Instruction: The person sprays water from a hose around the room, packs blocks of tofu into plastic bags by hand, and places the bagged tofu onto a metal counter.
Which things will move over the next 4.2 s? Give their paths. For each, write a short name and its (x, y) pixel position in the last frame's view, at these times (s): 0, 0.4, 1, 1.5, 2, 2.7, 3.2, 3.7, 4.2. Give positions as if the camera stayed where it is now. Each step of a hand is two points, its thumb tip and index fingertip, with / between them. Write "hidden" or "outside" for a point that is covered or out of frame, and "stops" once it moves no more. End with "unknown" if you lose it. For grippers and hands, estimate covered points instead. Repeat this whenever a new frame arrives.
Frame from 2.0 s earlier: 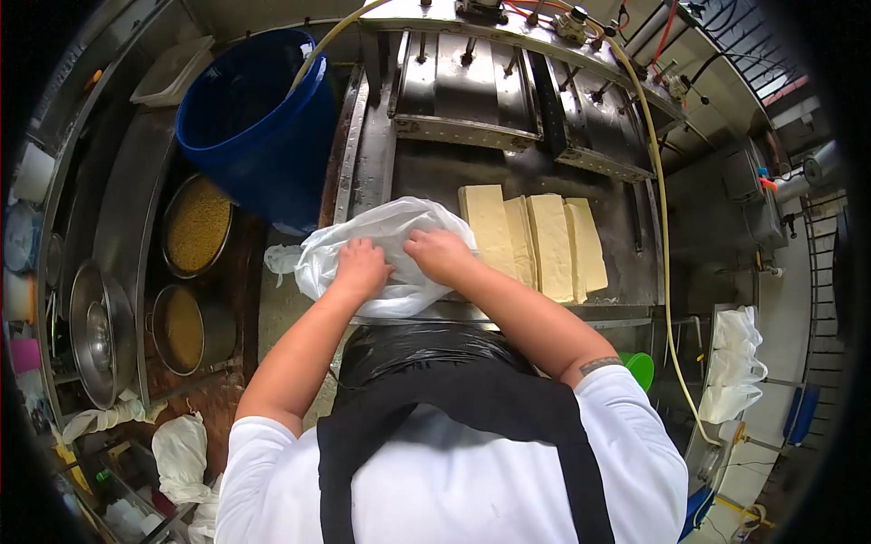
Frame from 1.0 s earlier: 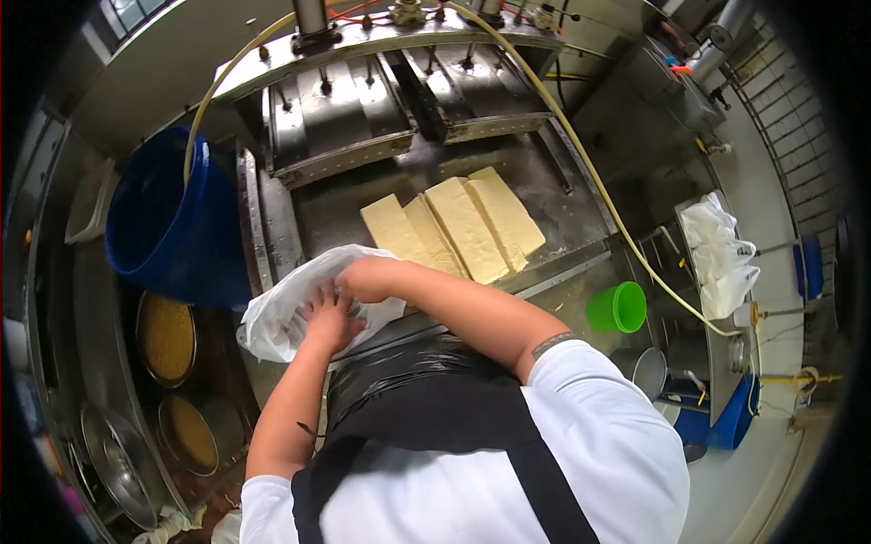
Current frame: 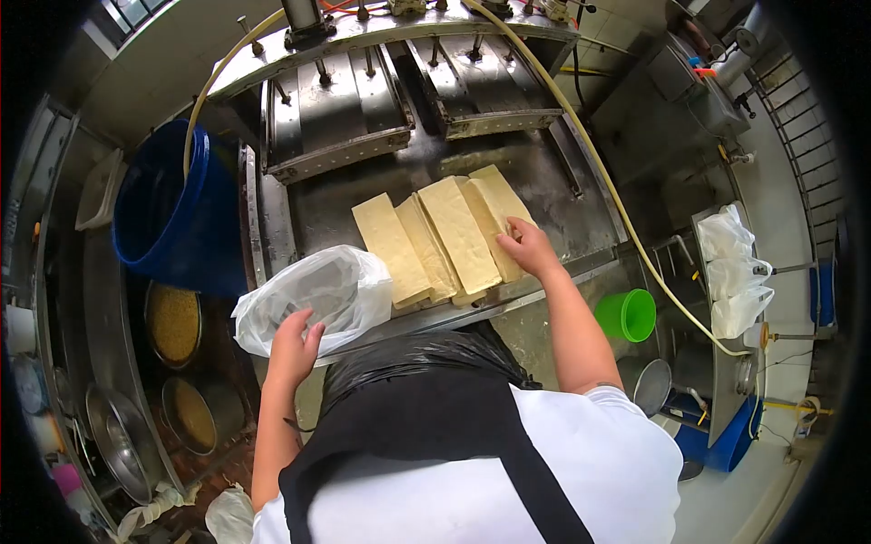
long pale tofu slab: (426, 248) (426, 248) (426, 248) (426, 248) (426, 248) (400, 238) (318, 248) (290, 308) (327, 312)
thick wrinkled tofu slab: (459, 235) (459, 235) (459, 235) (456, 237) (461, 230) (437, 235) stops
long pale tofu slab: (504, 208) (520, 217) (542, 192) stops
left hand: (322, 325)/(311, 310) (321, 335)/(310, 323) (324, 338)/(314, 324) (321, 345)/(311, 331) (317, 350)/(306, 337) (302, 367)/(292, 353) (311, 307)/(259, 277) (249, 316)/(246, 301) (303, 328)/(284, 311)
right hand: (499, 236)/(508, 216) (520, 222)/(531, 211) (490, 202)/(504, 187) (448, 231)/(460, 216) (462, 196)/(474, 181) (380, 215)/(396, 167) (332, 196)/(357, 180) (316, 282)/(321, 259) (360, 308)/(363, 271)

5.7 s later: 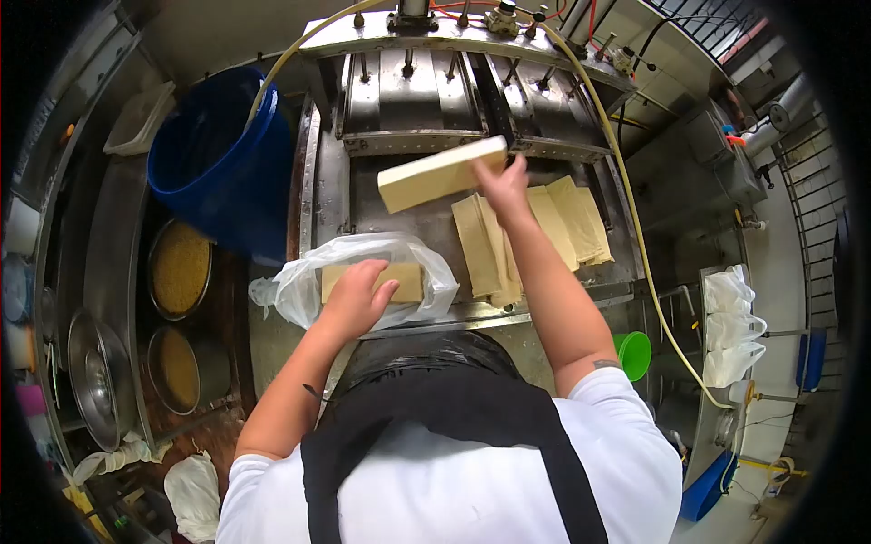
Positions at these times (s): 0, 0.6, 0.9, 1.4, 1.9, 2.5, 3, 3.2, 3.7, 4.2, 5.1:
white plastic bag: (365, 277) (365, 277) (365, 277) (365, 277) (365, 277) (393, 281) (388, 277) (392, 278) (383, 257) (400, 261) (400, 261)
long pale tofu slab: (373, 282) (373, 282) (373, 282) (373, 282) (373, 282) (402, 302) (396, 287) (396, 288) (390, 270) (388, 281) hidden
smooth pale tofu slab: (441, 174) (423, 169) stops
long pale tofu slab: (476, 245) (465, 235) (379, 232) (362, 255) (400, 245) (397, 271) (397, 261) (391, 257) (386, 242) (381, 253) hidden
left hand: (394, 281)/(385, 261) (365, 294)/(358, 281) (340, 242)/(377, 244) (329, 253)/(325, 235) (367, 241)/(361, 223) (371, 331)/(359, 267) (373, 296)/(349, 248) (374, 306)/(360, 259) (354, 253)/(326, 219) (329, 249)/(319, 234) (616, 475)/(617, 466)
right hand: (473, 160)/(517, 152) (459, 223)/(475, 207) (432, 224)/(427, 175) (395, 239)/(401, 231) (432, 249)/(444, 225) (426, 304)/(437, 237) (424, 282)/(432, 229) (424, 298)/(435, 243) (427, 236)/(443, 199) (507, 345)/(507, 341) (517, 536)/(515, 529)

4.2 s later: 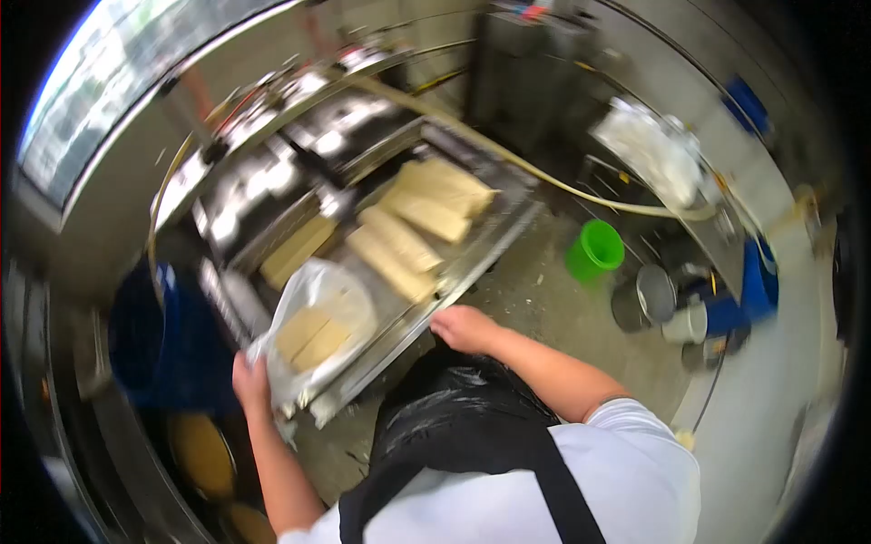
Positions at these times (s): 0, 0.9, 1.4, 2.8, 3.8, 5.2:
left hand: (262, 353)/(251, 348) (653, 345)/(647, 337) (734, 308)/(728, 307) (757, 276)/(753, 275) (757, 247)/(754, 246) (751, 243)/(747, 246)
right hand: (435, 325)/(435, 322) (623, 460)/(617, 455) (694, 437)/(683, 442) (779, 317)/(776, 319) (777, 248)/(774, 248) (777, 268)/(776, 266)

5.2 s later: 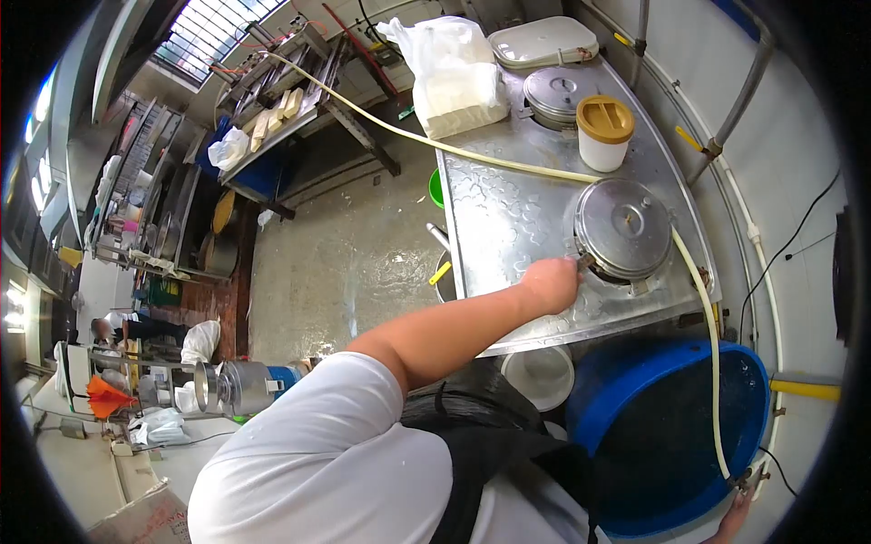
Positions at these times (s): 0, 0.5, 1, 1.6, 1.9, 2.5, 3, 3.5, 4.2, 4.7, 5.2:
thick wrinkled tofu slab: hidden hidden (261, 125) (261, 125) (261, 125) (261, 125) (261, 125) (261, 125) (243, 121) (211, 139) (223, 150)
left hand: (580, 276)/(566, 276) (579, 277)/(564, 275) (565, 287)/(557, 286) (301, 311)/(306, 315) (273, 312)/(278, 316) (240, 257)/(244, 263) (233, 237)/(237, 241) (219, 209)/(221, 214) (220, 160)/(223, 162) (207, 148)/(218, 148) (214, 153)/(222, 156)
right hand: (741, 487)/(751, 481) (743, 481)/(736, 490) (623, 399)/(604, 415) (377, 307)/(391, 290) (363, 295)/(378, 306) (332, 208)/(345, 205) (283, 191)/(292, 186) (248, 143)/(258, 137) (238, 120)/(247, 118) (208, 143)/(213, 139) (226, 152)/(222, 148)

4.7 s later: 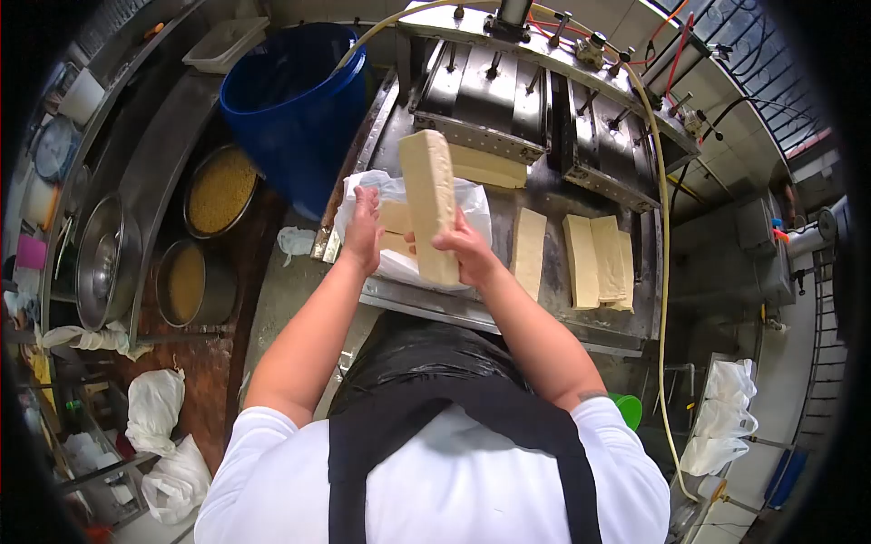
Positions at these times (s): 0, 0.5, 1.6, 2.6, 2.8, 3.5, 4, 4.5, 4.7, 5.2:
white plastic bag: (408, 228) (408, 228) (424, 247) (437, 231) (438, 233) (422, 239) (422, 239) (422, 239) (422, 239) (415, 237)
thick wrinkled tofu slab: (431, 207) (411, 230) (435, 220) (461, 226) (464, 229) (435, 217) stops
long pale tofu slab: (528, 252) (528, 252) (528, 252) (528, 252) (528, 252) (528, 252) (542, 269) (511, 205) (442, 183) (413, 253)
left hand: (357, 184)/(377, 187) (366, 210)/(376, 220) (388, 213)/(369, 193) (435, 230)/(445, 217) (440, 245)/(450, 206) (427, 297)/(413, 245) (431, 258)/(413, 236) (421, 211)/(425, 225) (368, 184)/(404, 211) (382, 239)/(379, 236)
right hand: (438, 239)/(426, 200) (437, 264)/(411, 223) (462, 258)/(475, 215) (475, 255)/(488, 216) (482, 261)/(493, 233) (520, 266)/(555, 248) (548, 265)/(546, 251) (521, 218)/(508, 182) (447, 209)/(448, 161) (429, 274)/(408, 244)

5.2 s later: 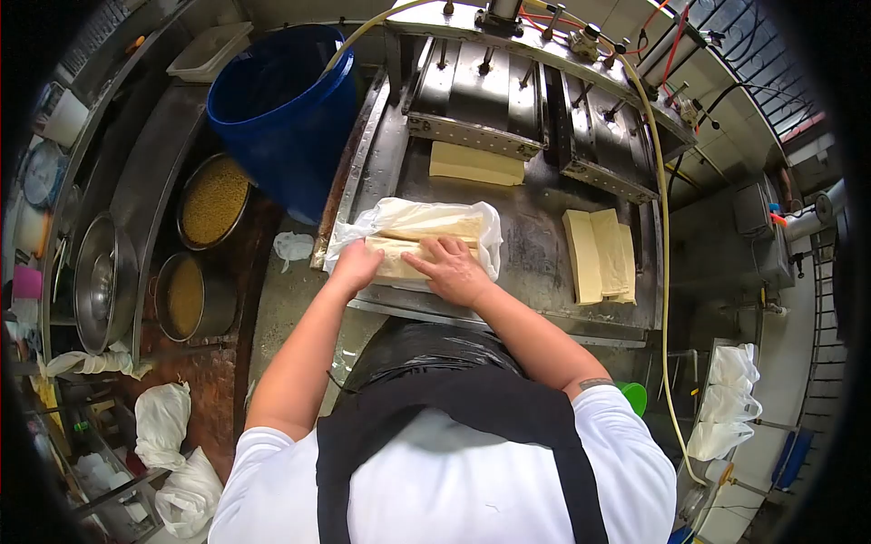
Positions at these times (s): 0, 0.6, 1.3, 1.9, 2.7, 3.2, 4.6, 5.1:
white plastic bag: (415, 242) (437, 240) (440, 237) (429, 235) (434, 234) (434, 234) (434, 234) (431, 242)
long pale tofu slab: (415, 258) (441, 253) (445, 250) (436, 255) (462, 250) (462, 250) hidden hidden
long pale tofu slab: (582, 256) (582, 256) (582, 256) (582, 256) (582, 256) (574, 250) (438, 249) (435, 248)
left hand: (382, 247)/(379, 243) (398, 253)/(383, 247) (399, 225)/(376, 211) (405, 268)/(393, 220) (402, 227)/(380, 212) (432, 250)/(429, 235) (397, 267)/(392, 231) (389, 266)/(381, 236)
right hand: (432, 279)/(410, 251) (475, 271)/(502, 229) (494, 243)/(501, 209) (457, 231)/(474, 197) (551, 219)/(562, 204) (556, 257)/(587, 244) (483, 277)/(485, 250) (483, 273)/(483, 226)

